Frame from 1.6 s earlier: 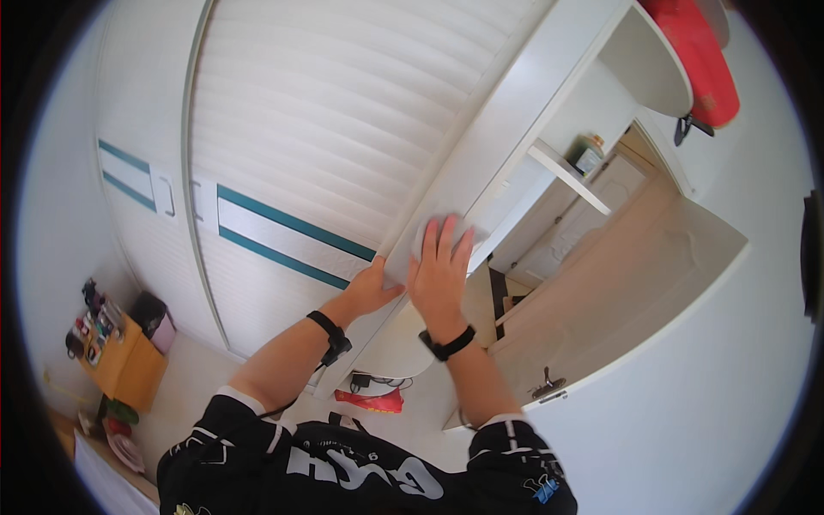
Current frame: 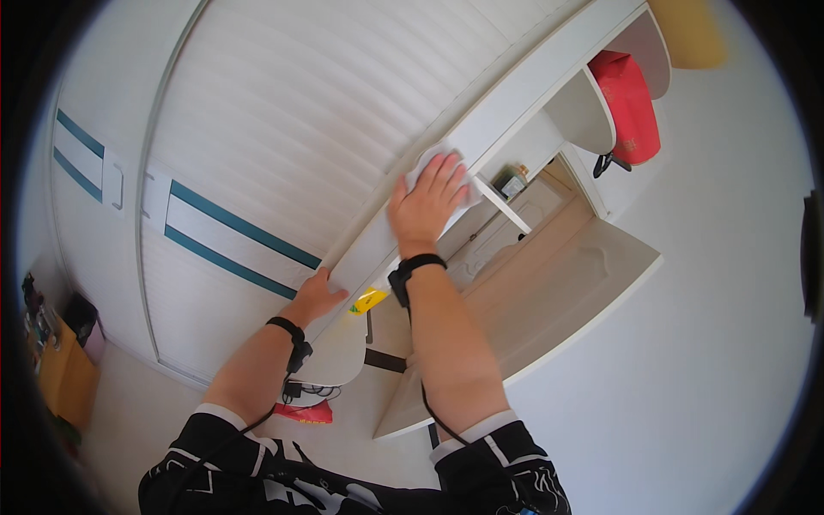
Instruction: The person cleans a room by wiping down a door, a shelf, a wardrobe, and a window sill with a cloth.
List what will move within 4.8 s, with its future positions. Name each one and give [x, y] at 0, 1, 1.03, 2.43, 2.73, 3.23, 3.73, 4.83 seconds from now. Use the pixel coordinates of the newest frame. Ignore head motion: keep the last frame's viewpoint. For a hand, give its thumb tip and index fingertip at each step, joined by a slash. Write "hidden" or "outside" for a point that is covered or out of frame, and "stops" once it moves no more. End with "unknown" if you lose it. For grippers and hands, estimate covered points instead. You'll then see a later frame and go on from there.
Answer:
light grey cleaning cloth: [444, 180] [501, 143] [497, 145] [529, 235] [531, 228] [542, 229] [551, 242] [348, 73]
left hand: [347, 292]/[331, 278] [387, 213]/[373, 204] [393, 203]/[380, 196] [349, 193]/[345, 193] [350, 195]/[340, 191] [391, 200]/[375, 190] [333, 216]/[328, 211] [199, 178]/[188, 118]
right hand: [408, 171]/[450, 149] [471, 161]/[502, 141] [469, 167]/[499, 148] [528, 236]/[533, 230] [533, 238]/[533, 222] [543, 239]/[543, 225] [555, 247]/[560, 235] [311, 84]/[345, 59]

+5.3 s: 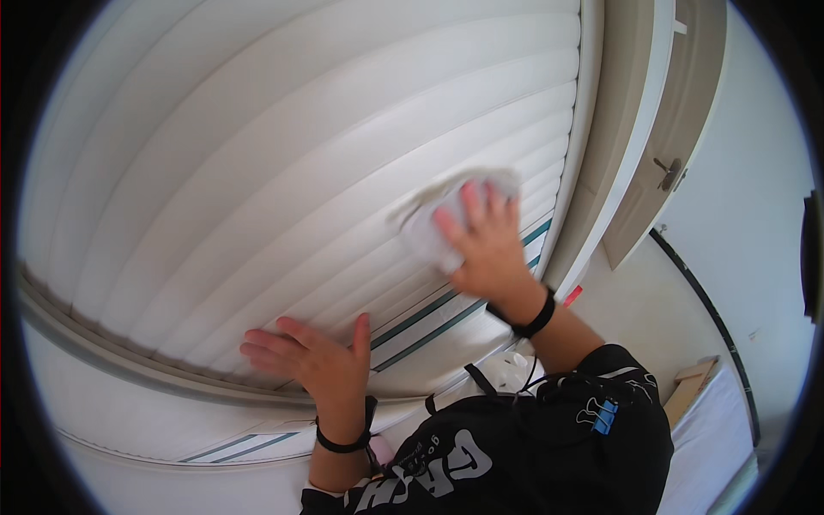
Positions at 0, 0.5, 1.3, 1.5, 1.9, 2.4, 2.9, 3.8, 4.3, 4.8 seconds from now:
light grey cleaning cloth: [453, 216] [536, 54] [375, 23] [367, 285] [445, 30] [333, 332] [498, 379] [701, 336] [752, 184] [725, 94]
white panelled door with lever handle: [672, 122] [672, 122] [672, 122] [672, 122] [672, 122] [672, 122] [672, 122] [672, 122] [672, 122] [677, 88]
right hand: [442, 258]/[428, 213] [483, 95]/[514, 28] [297, 102]/[304, 3] [375, 317]/[348, 288] [427, 75]/[428, 3] [352, 332]/[317, 326] [517, 351]/[494, 357] [720, 343]/[709, 319] [768, 191]/[758, 176] [712, 85]/[720, 93]

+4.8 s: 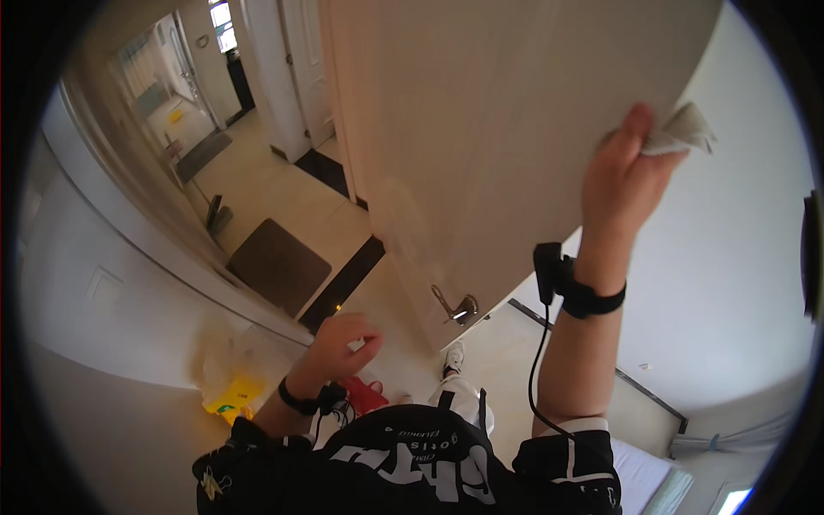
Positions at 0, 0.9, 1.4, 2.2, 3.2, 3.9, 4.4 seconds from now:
light grey cleaning cloth: [672, 133] [641, 219] [593, 234] [436, 249] outside [488, 226] [524, 308]
white panelled door with lever handle: [483, 154] [527, 98] [518, 102] [388, 104] [205, 206] [456, 119] [471, 184]
left hand: [376, 340]/[375, 342] [567, 264]/[565, 211] [558, 287]/[527, 202] [390, 305]/[362, 220] [368, 310]/[313, 272] [475, 336]/[418, 253] [551, 325]/[515, 253]
right hand: [631, 106]/[651, 118] [657, 226]/[625, 176] [609, 237]/[556, 191] [413, 302]/[385, 237] [328, 35]/outside [456, 247]/[422, 233] [509, 322]/[485, 310]

